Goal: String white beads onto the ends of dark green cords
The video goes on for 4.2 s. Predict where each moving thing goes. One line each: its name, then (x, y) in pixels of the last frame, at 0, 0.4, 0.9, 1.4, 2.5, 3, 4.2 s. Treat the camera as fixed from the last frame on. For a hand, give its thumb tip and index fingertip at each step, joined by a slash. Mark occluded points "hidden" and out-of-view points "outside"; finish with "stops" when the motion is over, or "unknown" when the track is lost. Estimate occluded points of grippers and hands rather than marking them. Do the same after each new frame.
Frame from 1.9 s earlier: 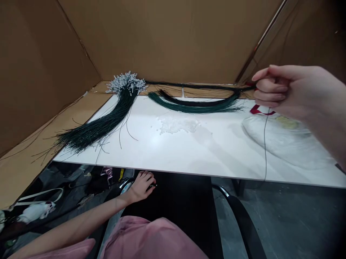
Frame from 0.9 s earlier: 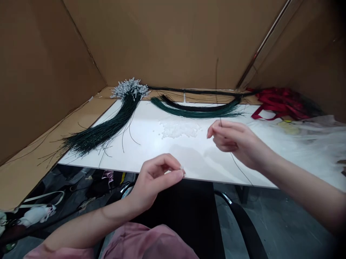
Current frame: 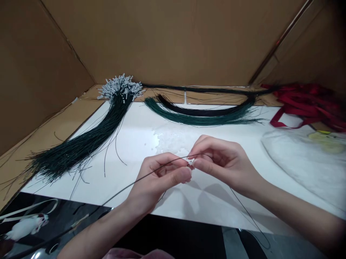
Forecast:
dark green cord: (219, 169) (222, 162) (224, 161) (228, 159) (228, 156) (231, 157) (233, 149)
dark green cord with white beads: (181, 167) (184, 167) (189, 171) (192, 164) (187, 172) (187, 173) (175, 158)
left hand: (190, 171)/(188, 167) (195, 169)/(193, 168) (195, 167)/(198, 170) (192, 164)/(199, 176) (172, 188)/(186, 176) (176, 197)/(186, 177) (153, 180)/(163, 164)
right hand: (191, 160)/(189, 161) (195, 162)/(192, 159) (197, 162)/(198, 167) (208, 145)/(209, 149) (214, 134)/(216, 138) (217, 128)/(220, 132) (223, 117)/(222, 121)

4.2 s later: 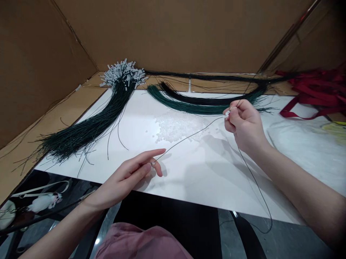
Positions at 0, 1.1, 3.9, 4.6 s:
dark green cord: (236, 138) (233, 140) (269, 151) (187, 141)
dark green cord with white beads: (176, 145) (166, 143) (164, 136) (165, 142)
left hand: (154, 164)/(164, 150) (157, 149)/(163, 154) (158, 140)/(160, 142) (168, 144)/(165, 150)
right hand: (228, 105)/(226, 108) (219, 112)/(224, 118) (210, 122)/(209, 117) (170, 144)/(172, 145)

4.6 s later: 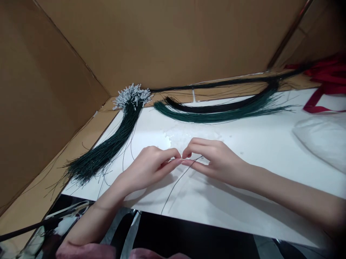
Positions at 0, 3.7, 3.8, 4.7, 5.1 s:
dark green cord: (200, 157) hidden (289, 170) (245, 143) (245, 145)
dark green cord with white beads: (177, 159) (190, 162) (189, 159) (191, 153) (191, 149)
left hand: (181, 162)/(178, 167) (181, 161)/(187, 166) (181, 159)/(187, 164) (185, 151)/(188, 159) (184, 146)/(186, 154)

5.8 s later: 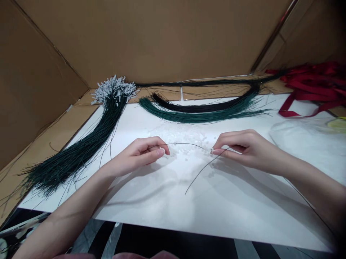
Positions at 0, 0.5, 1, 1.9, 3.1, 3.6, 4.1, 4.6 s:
dark green cord: (229, 147) (228, 150) (227, 150) (216, 161) (209, 164) (206, 164) (208, 166) (211, 168)
dark green cord with white beads: (171, 144) (174, 145) (180, 144) (163, 159) (168, 157) (173, 161) (175, 164) (175, 165)
left hand: (165, 150)/(167, 156) (169, 150)/(170, 147) (176, 147)/(176, 149) (154, 167)/(161, 171) (164, 157)/(165, 161) (171, 165)/(172, 168) (173, 165)/(177, 171) (172, 168)/(177, 174)
right hand: (213, 153)/(216, 158) (211, 155)/(216, 160) (210, 154)/(213, 159) (197, 166)/(202, 170) (194, 160)/(190, 162) (191, 160)/(195, 170) (192, 159)/(210, 173) (193, 163)/(188, 165)

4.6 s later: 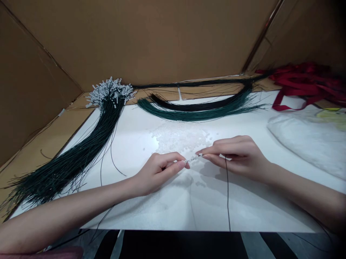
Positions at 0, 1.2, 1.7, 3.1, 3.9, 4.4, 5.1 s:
dark green cord: (226, 160) (209, 173) (211, 174) (216, 169) (215, 170) (219, 162) (219, 163)
dark green cord with white beads: (187, 161) (187, 170) (187, 172) (187, 169) (184, 172) (182, 159) (183, 161)
left hand: (184, 164)/(188, 170) (188, 174)/(188, 171) (187, 176)/(188, 174) (187, 171)/(186, 171) (194, 177)/(190, 167) (188, 173)/(186, 159) (185, 168)/(189, 158)
right hand: (206, 156)/(201, 159) (195, 168)/(201, 176) (197, 172)/(204, 178) (200, 164)/(207, 171) (200, 167)/(207, 174) (202, 156)/(208, 160) (202, 155)/(208, 161)

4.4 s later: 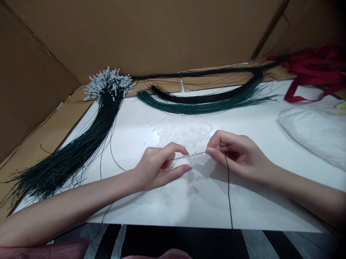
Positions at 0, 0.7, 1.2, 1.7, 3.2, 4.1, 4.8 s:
left hand: (191, 171)/(189, 155) (188, 165)/(193, 154) (188, 167)/(192, 161) (191, 163)/(190, 158) (181, 159)/(179, 160) (180, 167)/(195, 162) (190, 166)/(189, 155)

